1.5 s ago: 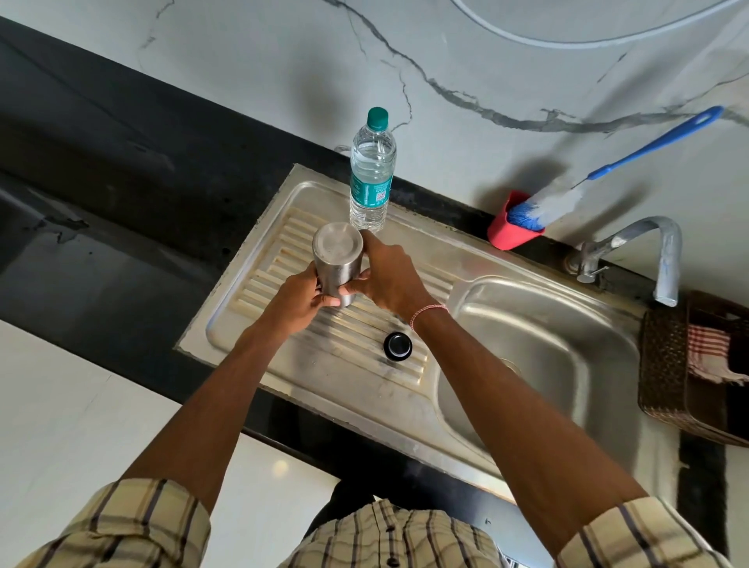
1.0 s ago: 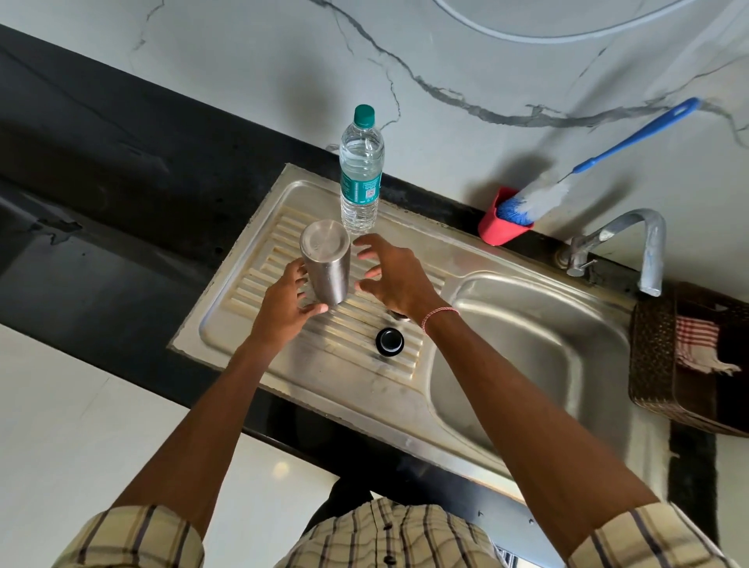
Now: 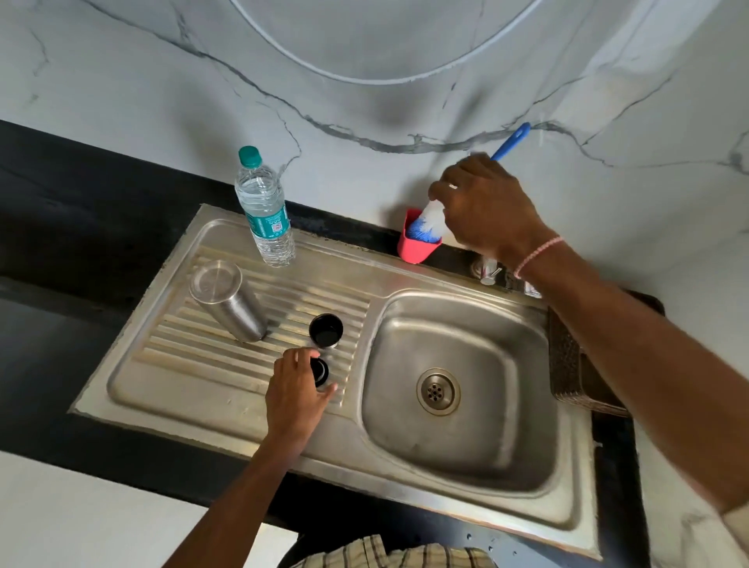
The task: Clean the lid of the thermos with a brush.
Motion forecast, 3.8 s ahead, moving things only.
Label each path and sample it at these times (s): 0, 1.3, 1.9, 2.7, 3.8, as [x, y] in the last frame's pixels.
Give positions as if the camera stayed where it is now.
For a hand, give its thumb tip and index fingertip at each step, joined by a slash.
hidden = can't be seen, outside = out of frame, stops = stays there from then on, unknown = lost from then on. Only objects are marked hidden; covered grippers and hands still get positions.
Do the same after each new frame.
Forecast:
black thermos stopper: [318, 371] [329, 357] [358, 330] [439, 332] [430, 326]
blue and white bottle brush: [438, 211] [514, 179] [510, 307] [528, 405] [513, 409]
left hand: [336, 392]/[316, 361] [341, 363]/[324, 346] [354, 327]/[357, 315] [431, 332]/[438, 332] [421, 336]/[424, 326]
right hand: [463, 204]/[448, 195] [559, 168]/[564, 148] [534, 366]/[536, 358] [569, 453]/[551, 487] [560, 466]/[554, 503]

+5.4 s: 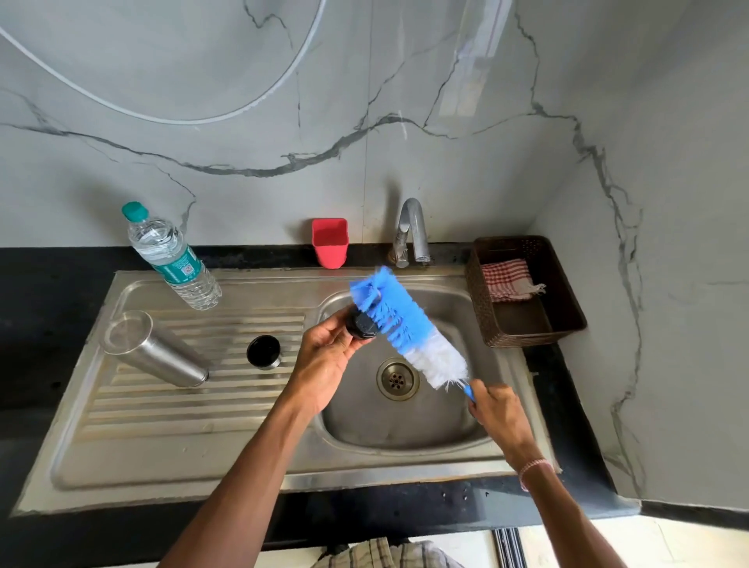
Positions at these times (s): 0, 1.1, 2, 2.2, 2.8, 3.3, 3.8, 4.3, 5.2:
black thermos stopper: [364, 324] [353, 332] [354, 345] [338, 329] [361, 343] [350, 332] [349, 349] [333, 329] [338, 337]
blue and white bottle brush: [438, 358] [432, 353] [407, 342] [428, 351] [414, 342] [422, 348] [424, 353] [425, 354] [405, 354]
left hand: [354, 331]/[364, 308] [349, 338]/[355, 336] [352, 347]/[354, 345] [333, 336]/[337, 331] [353, 349]/[360, 329] [357, 346]/[353, 320] [349, 337]/[360, 332] [351, 339]/[333, 313] [358, 346]/[349, 321]
right hand: [459, 426]/[470, 418] [489, 366]/[488, 398] [463, 354]/[466, 381] [484, 362]/[480, 389] [465, 360]/[472, 388] [467, 377]/[476, 407] [473, 373]/[481, 408] [478, 376]/[480, 410] [460, 380]/[463, 409]

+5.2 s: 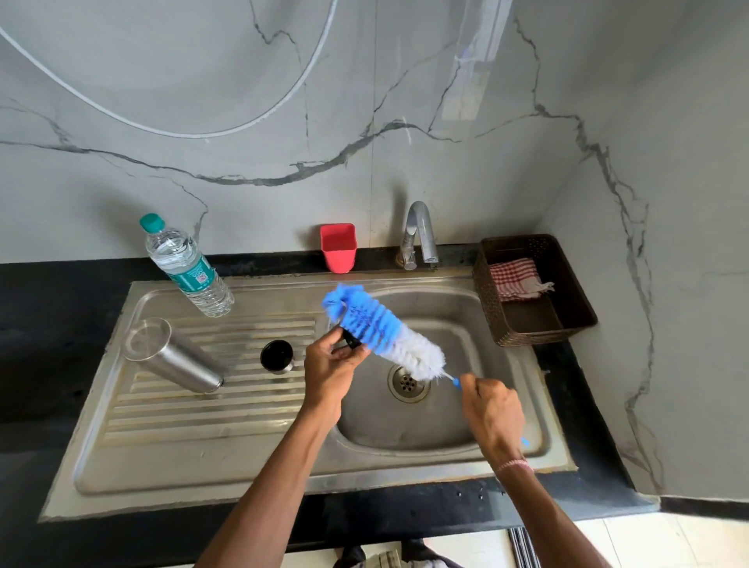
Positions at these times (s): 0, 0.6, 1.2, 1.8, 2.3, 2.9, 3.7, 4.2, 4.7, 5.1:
black thermos stopper: [350, 338] [354, 331] [339, 318] [352, 349] [361, 339] [342, 321] [365, 331] [379, 350] [369, 339] [378, 349]
blue and white bottle brush: [417, 354] [415, 344] [432, 373] [422, 362] [425, 344] [422, 329] [410, 341] [422, 332] [420, 332] [409, 329]
left hand: [370, 347]/[361, 323] [373, 344]/[356, 317] [325, 313]/[343, 317] [347, 328]/[365, 342] [349, 321]/[372, 342] [326, 312]/[351, 329] [350, 319]/[367, 332] [368, 336]/[383, 346] [359, 330]/[375, 335] [367, 340]/[384, 341]
right hand: [472, 378]/[476, 408] [467, 372]/[469, 401] [476, 407]/[487, 434] [467, 382]/[477, 408] [467, 370]/[478, 390] [464, 363]/[468, 390] [461, 367]/[464, 398] [479, 357]/[481, 386] [477, 359]/[480, 389] [463, 357]/[462, 385]

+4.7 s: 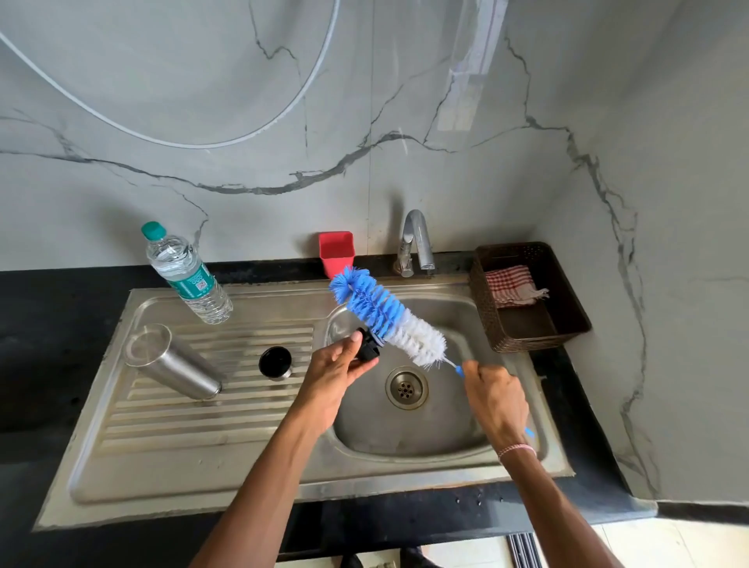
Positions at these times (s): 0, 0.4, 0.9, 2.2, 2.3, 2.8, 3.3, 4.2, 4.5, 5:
black thermos stopper: [367, 344] [376, 354] [371, 363] [336, 370] [347, 364] [351, 366] [265, 399] [261, 391] stops
steel thermos cup lid with black lining: [275, 363] [275, 363] [275, 363] [275, 363] [275, 363] [275, 363] [275, 363] [275, 363] [277, 359] [287, 326]
blue and white bottle brush: [418, 337] [407, 334] [398, 336] [408, 348] [417, 343] [421, 353] [401, 365] [384, 361] [382, 346] [365, 241]
left hand: [357, 335]/[373, 340] [366, 345]/[382, 346] [361, 354]/[376, 350] [354, 388]/[336, 343] [363, 384]/[349, 334] [366, 386]/[353, 344] [284, 416]/[266, 378] [283, 387]/[255, 365] [292, 369]/[286, 373] [279, 325]/[280, 326]
right hand: [473, 364]/[477, 394] [460, 362]/[459, 390] [450, 362]/[451, 390] [457, 382]/[454, 411] [465, 381]/[459, 408] [466, 389]/[463, 421] [446, 397]/[447, 429] [432, 394]/[431, 424] [423, 368]/[408, 401] [413, 247]/[409, 243]

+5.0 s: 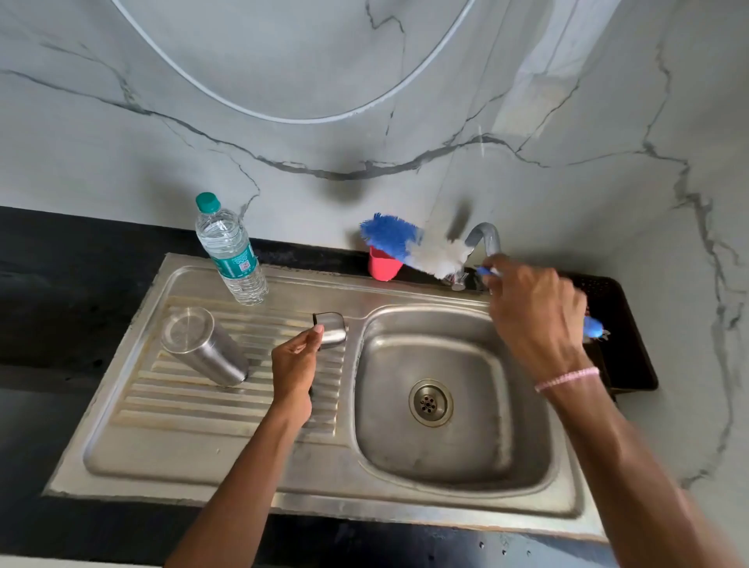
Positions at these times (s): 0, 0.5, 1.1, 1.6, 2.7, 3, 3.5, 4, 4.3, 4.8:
steel thermos cup lid with black lining: [330, 328] [334, 325] [329, 330] [341, 340] [345, 352] [357, 348] [375, 340] [396, 356] [415, 374] [413, 376]
blue and white bottle brush: [442, 256] [420, 227] [406, 217] [440, 185] [454, 280] [457, 302] [465, 399] [459, 420] [452, 385] [450, 387]
left hand: [323, 326]/[323, 327] [322, 327]/[329, 324] [317, 330]/[322, 331] [329, 336]/[334, 339] [332, 349]/[337, 349] [343, 344]/[351, 345] [366, 336]/[371, 339] [387, 351]/[399, 346] [410, 367]/[423, 363] [408, 367]/[417, 372]
right hand: [499, 276]/[494, 268] [458, 194]/[452, 206] [435, 181]/[430, 192] [493, 155]/[489, 153] [487, 323]/[481, 331] [491, 348]/[486, 353] [510, 436]/[514, 486] [504, 469]/[507, 502] [494, 434]/[483, 463] [491, 436]/[479, 465]

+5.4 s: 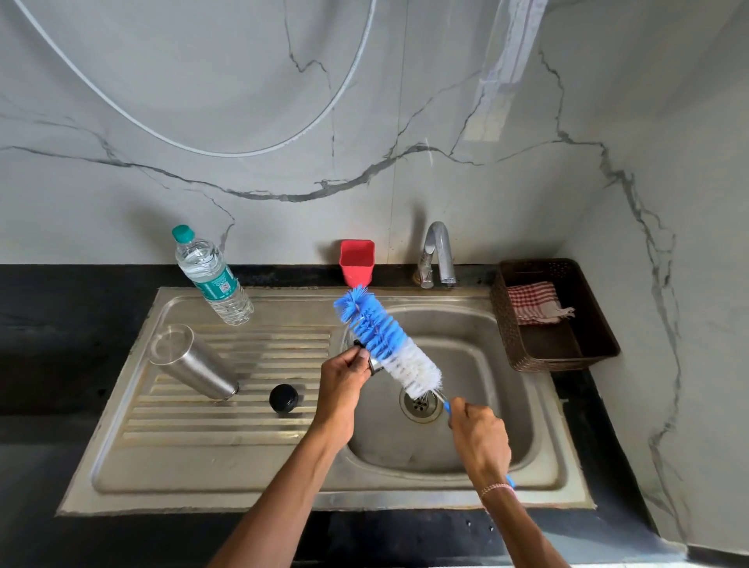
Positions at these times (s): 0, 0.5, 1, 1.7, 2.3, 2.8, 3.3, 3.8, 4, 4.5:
steel thermos cup lid with black lining: [370, 360] [366, 351] [366, 348] [346, 349] [350, 351] [353, 350] [358, 359] [363, 353] [366, 344] [364, 336]
blue and white bottle brush: [413, 368] [411, 365] [414, 365] [416, 388] [432, 397] [437, 400] [429, 390] [440, 375] [416, 352] [430, 372]
left hand: [367, 355]/[380, 348] [368, 363]/[378, 346] [365, 363]/[369, 344] [335, 342]/[340, 337] [337, 348]/[338, 345] [340, 348]/[343, 344] [342, 352]/[353, 368] [347, 356]/[356, 343] stops
right hand: [459, 404]/[455, 430] [456, 402]/[451, 432] [454, 408]/[447, 440] [460, 421]/[462, 450] [469, 430]/[470, 443] [475, 434]/[479, 451] [475, 418]/[475, 450] [472, 409]/[478, 429] [445, 388]/[447, 417] [464, 409]/[460, 435]

